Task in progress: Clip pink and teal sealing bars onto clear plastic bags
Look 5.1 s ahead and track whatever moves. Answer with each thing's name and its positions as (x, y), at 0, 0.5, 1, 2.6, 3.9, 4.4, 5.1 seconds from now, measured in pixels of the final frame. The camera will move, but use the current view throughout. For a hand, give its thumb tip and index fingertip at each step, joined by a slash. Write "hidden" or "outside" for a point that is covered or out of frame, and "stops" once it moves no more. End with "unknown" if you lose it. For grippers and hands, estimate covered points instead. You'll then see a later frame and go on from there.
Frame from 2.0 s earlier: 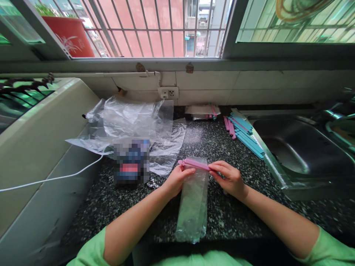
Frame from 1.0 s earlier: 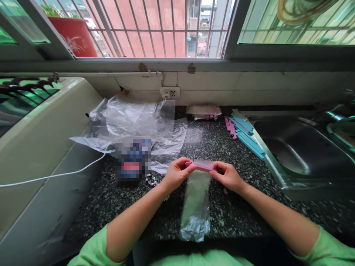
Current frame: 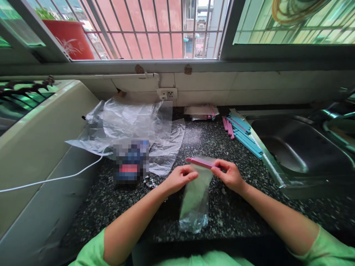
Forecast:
long folded clear plastic bag: (196, 196) (198, 194) (197, 193) (199, 111) (196, 112) stops
pink sealing bar: (201, 163) (203, 161) (197, 161) (213, 108) (210, 110) stops
clear plastic bag: (131, 119) (131, 119) (131, 119) (131, 119) (125, 118) (161, 143) (200, 155)
left hand: (199, 174)/(194, 179) (201, 176)/(200, 173) (191, 163)/(192, 162) unknown
right hand: (211, 167)/(213, 171) (211, 165)/(214, 168) (203, 173)/(206, 171) (212, 111)/(215, 113) (129, 121)/(128, 122) (179, 132)/(178, 136) (228, 151)/(224, 152)

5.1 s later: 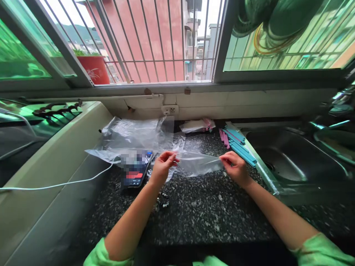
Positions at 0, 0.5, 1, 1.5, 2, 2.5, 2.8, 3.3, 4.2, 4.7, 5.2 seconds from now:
clear plastic bag: (197, 163) (199, 161) (197, 174) (198, 174) (197, 172) (198, 173) (200, 173) (203, 176) (206, 180) (206, 179) (207, 189)
left hand: (177, 155)/(175, 156) (173, 168)/(172, 172) (177, 184)/(176, 184) (175, 182)/(175, 186) (175, 178)/(173, 184) (176, 180)/(175, 185) (178, 182)/(175, 189) (179, 185)/(177, 191) (179, 192)/(183, 189) (186, 193)/(188, 189) (203, 203)/(204, 205)
right hand: (221, 159)/(219, 160) (231, 167)/(227, 167) (217, 171)/(220, 178) (223, 179)/(224, 184) (220, 183)/(219, 182) (221, 181)/(222, 185) (225, 181)/(228, 187) (226, 185)/(230, 191) (228, 199)/(225, 198) (228, 199)/(228, 202) (232, 191)/(226, 188)

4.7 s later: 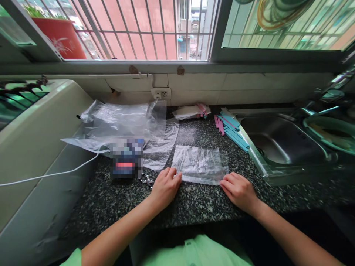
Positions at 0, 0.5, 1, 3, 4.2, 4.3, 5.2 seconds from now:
clear plastic bag: (200, 165) (201, 175) (196, 185) (194, 170) (189, 162) (189, 162) (197, 165)
left hand: (180, 180)/(182, 176) (197, 188)/(198, 189) (181, 191)/(187, 187) (179, 173)/(179, 178) (176, 183)/(176, 165) (177, 183)/(180, 169) (190, 179)/(192, 180)
right hand: (221, 183)/(221, 186) (226, 175)/(220, 173) (213, 173)/(208, 173) (207, 170)/(212, 180) (208, 170)/(205, 171) (208, 170)/(206, 170) (209, 171)/(207, 173)

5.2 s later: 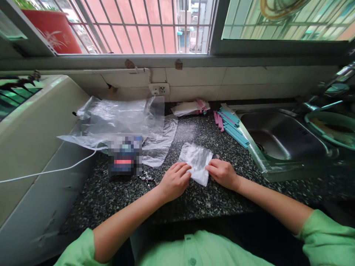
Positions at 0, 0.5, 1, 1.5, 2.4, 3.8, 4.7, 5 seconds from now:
clear plastic bag: (195, 162) (195, 165) (196, 161) (194, 156) (191, 155) (188, 171) (181, 166) (181, 163)
pink sealing bar: (216, 117) (216, 117) (216, 117) (216, 117) (216, 117) (216, 117) (211, 118) (205, 127)
left hand: (188, 176)/(190, 176) (187, 178)/(191, 172) (185, 167)/(188, 167) (185, 153)/(185, 144) (194, 161)/(194, 162) (188, 158)/(187, 161) (182, 153)/(182, 155) (179, 151)/(178, 152)
right hand: (208, 168)/(206, 170) (211, 179)/(207, 179) (208, 167)/(207, 168) (206, 159)/(210, 165) (205, 160)/(204, 159) (198, 148)/(199, 151) (213, 121)/(215, 119) (210, 132)/(210, 131)

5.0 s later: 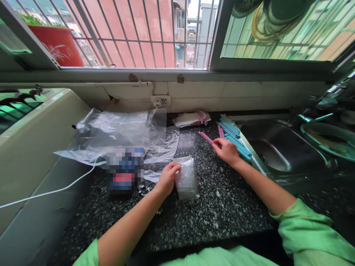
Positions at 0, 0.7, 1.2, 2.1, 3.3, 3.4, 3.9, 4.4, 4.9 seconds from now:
clear plastic bag: (186, 178) (183, 182) (188, 186) (186, 186) (187, 191) stops
pink sealing bar: (208, 140) (195, 163) (192, 169) stops
left hand: (183, 166)/(182, 166) (184, 168)/(184, 169) (188, 171)/(187, 171) (189, 172)/(187, 170) (178, 162)/(180, 175) (178, 162)/(180, 175) (178, 161)/(181, 174) (178, 161)/(180, 173) (178, 160)/(181, 170)
right hand: (213, 144)/(213, 143) (204, 167)/(202, 170) (201, 169)/(203, 175) (202, 170)/(202, 169) (201, 171)/(198, 170) (201, 171)/(198, 169) (202, 170)/(198, 169) stops

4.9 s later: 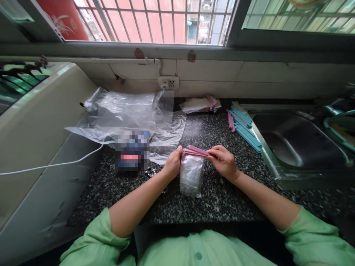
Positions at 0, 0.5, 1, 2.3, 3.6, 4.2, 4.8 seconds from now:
clear plastic bag: (192, 174) (191, 173) (190, 173) (187, 171) (194, 170) (192, 166) (192, 165)
pink sealing bar: (197, 151) (198, 151) (202, 151) (210, 151) (210, 155) (213, 151) (209, 156)
left hand: (183, 145)/(186, 155) (182, 144)/(182, 154) (180, 144)/(181, 152) (179, 143)/(180, 148) (198, 159)/(195, 151) (196, 156)/(189, 147) (193, 153)/(187, 151)

